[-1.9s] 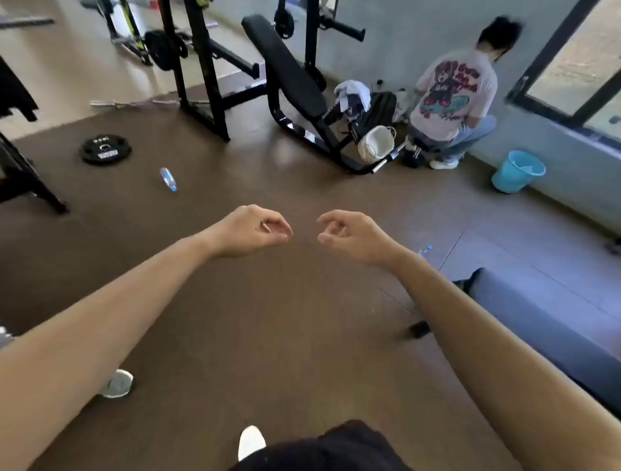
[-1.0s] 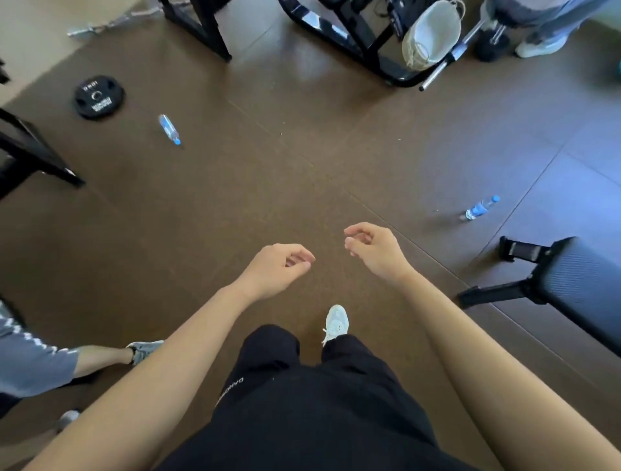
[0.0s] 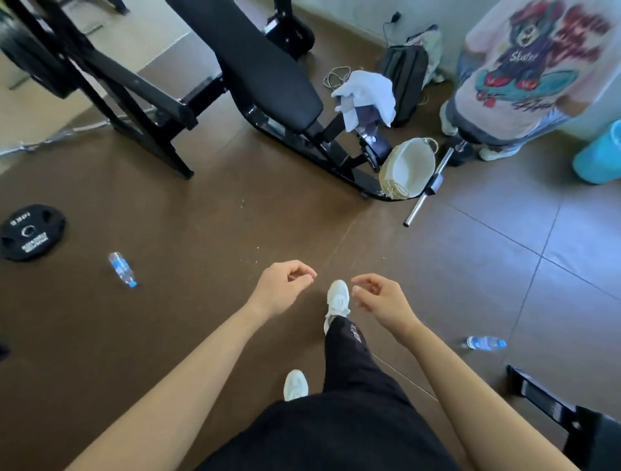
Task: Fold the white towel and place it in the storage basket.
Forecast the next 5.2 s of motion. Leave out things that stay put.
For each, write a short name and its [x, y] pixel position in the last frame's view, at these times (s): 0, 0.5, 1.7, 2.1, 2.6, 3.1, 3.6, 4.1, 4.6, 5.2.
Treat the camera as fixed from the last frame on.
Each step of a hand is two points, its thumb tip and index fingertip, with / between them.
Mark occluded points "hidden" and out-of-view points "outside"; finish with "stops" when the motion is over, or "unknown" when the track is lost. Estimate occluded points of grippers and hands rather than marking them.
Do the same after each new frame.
white towel: [367, 93] [367, 93] [369, 88] [371, 65] [359, 31] [334, 15] outside [271, 14] [284, 25] [255, 1]
left hand: [307, 279]/[314, 281] [337, 136]/[341, 139] [354, 78]/[353, 80] [379, 39]/[379, 37] [361, 3]/[366, 4] outside outside [255, 2]/[263, 2] [237, 1]/[240, 6] outside
right hand: [357, 292]/[352, 287] [362, 150]/[359, 151] [376, 95]/[384, 102] [378, 62]/[392, 61] [383, 5]/[383, 9] outside outside outside [307, 5]/[310, 7] outside

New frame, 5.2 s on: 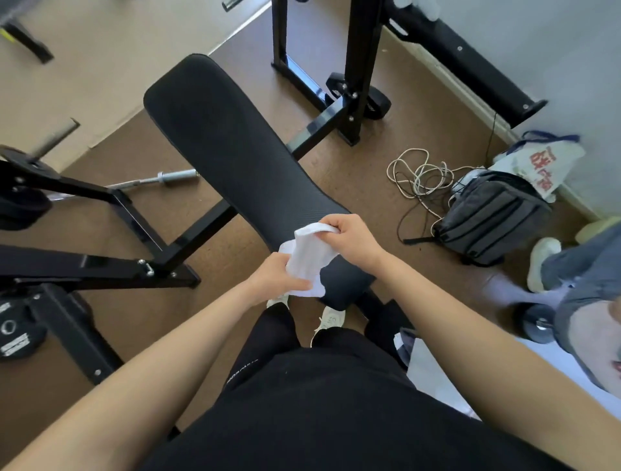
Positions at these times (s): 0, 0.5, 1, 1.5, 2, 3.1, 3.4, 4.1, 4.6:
white towel: [309, 258] [355, 256] [303, 229] [266, 182] [262, 185] [260, 197] [264, 199] [254, 176] [248, 170]
left hand: [313, 283]/[310, 275] [302, 280]/[300, 273] [261, 240]/[264, 243] [192, 165]/[201, 170] [175, 156]/[178, 160] [300, 276]/[300, 283] [299, 285]/[298, 292] [238, 228]/[233, 220] [189, 173]/[192, 171]
right hand: [319, 233]/[320, 243] [405, 228]/[401, 239] [349, 167]/[343, 172] [285, 107]/[282, 115] [266, 100]/[274, 95] [347, 234]/[351, 237] [358, 242]/[360, 241] [308, 165]/[306, 160] [277, 108]/[273, 112]

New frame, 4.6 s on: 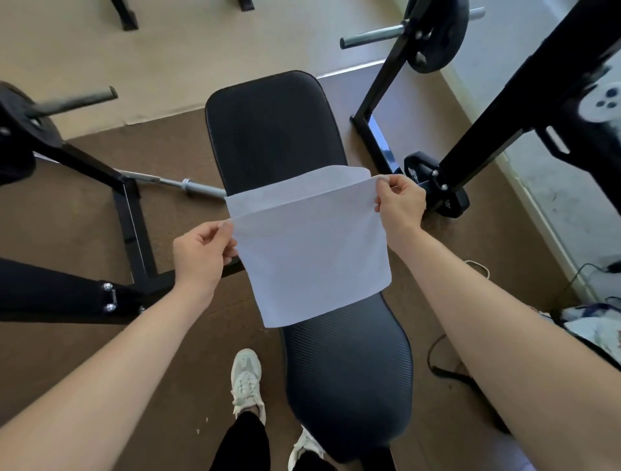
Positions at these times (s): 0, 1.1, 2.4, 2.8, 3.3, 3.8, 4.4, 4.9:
white towel: [310, 248] [299, 231] [328, 288] [327, 283] [326, 286] [357, 309] [379, 334] [365, 334]
left hand: [225, 223]/[230, 220] [278, 307]/[269, 303] [272, 283]/[273, 285] [258, 282]/[238, 273] [287, 301]/[266, 292] [337, 274]/[333, 267] [371, 329]/[370, 313] [375, 367]/[375, 354]
right hand: [382, 180]/[374, 182] [372, 274]/[375, 274] [392, 263]/[392, 256] [390, 268]/[406, 254] [379, 293]/[385, 289] [370, 374]/[376, 370] [383, 358]/[387, 346] [408, 351]/[379, 346]

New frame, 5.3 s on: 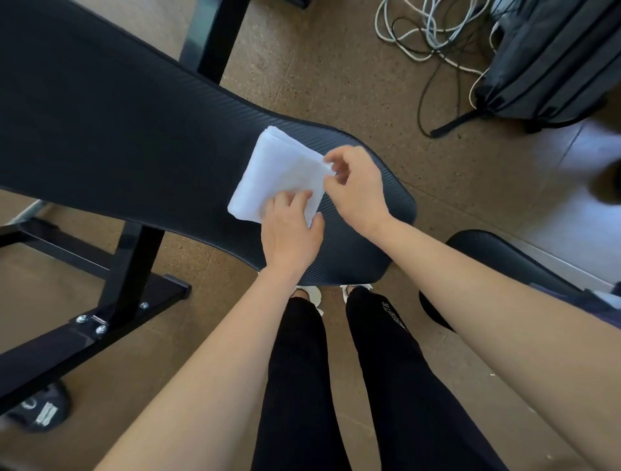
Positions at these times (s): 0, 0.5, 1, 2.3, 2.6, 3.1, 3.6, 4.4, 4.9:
white towel: [279, 175] [286, 182] [305, 187] [615, 319] outside outside outside [617, 321] outside
left hand: [316, 213]/[306, 192] [273, 207]/[243, 198] [271, 226]/[292, 209] [608, 357]/[586, 299] outside outside outside outside outside
right hand: [333, 179]/[327, 163] [289, 130]/[297, 168] [310, 177]/[313, 166] outside outside outside outside/[608, 334] [612, 320]/[619, 321] outside

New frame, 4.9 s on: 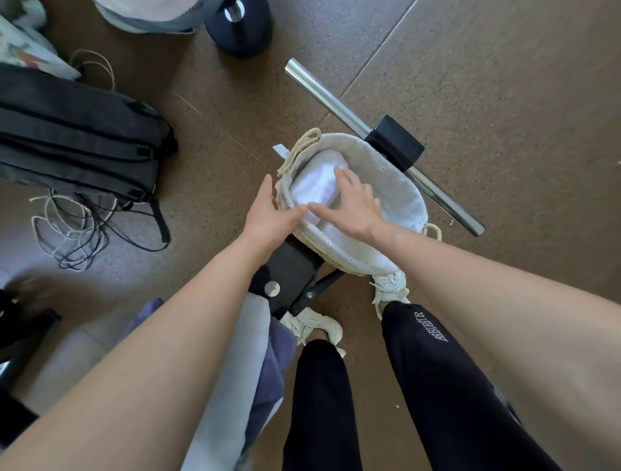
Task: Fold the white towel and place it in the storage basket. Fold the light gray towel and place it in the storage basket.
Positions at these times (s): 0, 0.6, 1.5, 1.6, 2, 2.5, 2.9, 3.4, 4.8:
light gray towel: [233, 388] [233, 388] [176, 431] [169, 443] outside outside outside outside outside
left hand: [310, 208]/[271, 176] [140, 358]/[147, 341] outside outside outside outside outside outside outside
right hand: [309, 203]/[338, 167] [261, 334]/[254, 318] outside/[173, 466] outside outside outside outside outside outside

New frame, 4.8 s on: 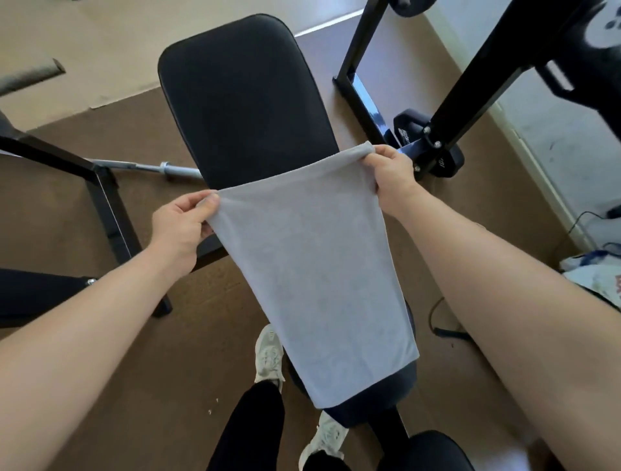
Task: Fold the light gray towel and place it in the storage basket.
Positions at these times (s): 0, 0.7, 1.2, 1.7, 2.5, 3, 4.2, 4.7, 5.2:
light gray towel: [320, 272] [308, 260] [299, 265] [306, 280] [302, 243] [297, 233] [288, 211] [306, 250] [310, 234]
left hand: [216, 197]/[218, 194] [250, 280]/[249, 281] [319, 380]/[302, 385] [319, 400]/[314, 404] [259, 321]/[256, 297] [208, 210]/[217, 213] [268, 294]/[260, 287] [266, 322]/[258, 316] [252, 250]/[256, 251]
right hand: [362, 160]/[361, 155] [368, 216]/[370, 222] [397, 344]/[415, 332] [404, 354]/[407, 356] [387, 237]/[390, 232] [372, 146]/[370, 151] [380, 253]/[386, 248] [397, 299]/[394, 299] [400, 249]/[399, 240]

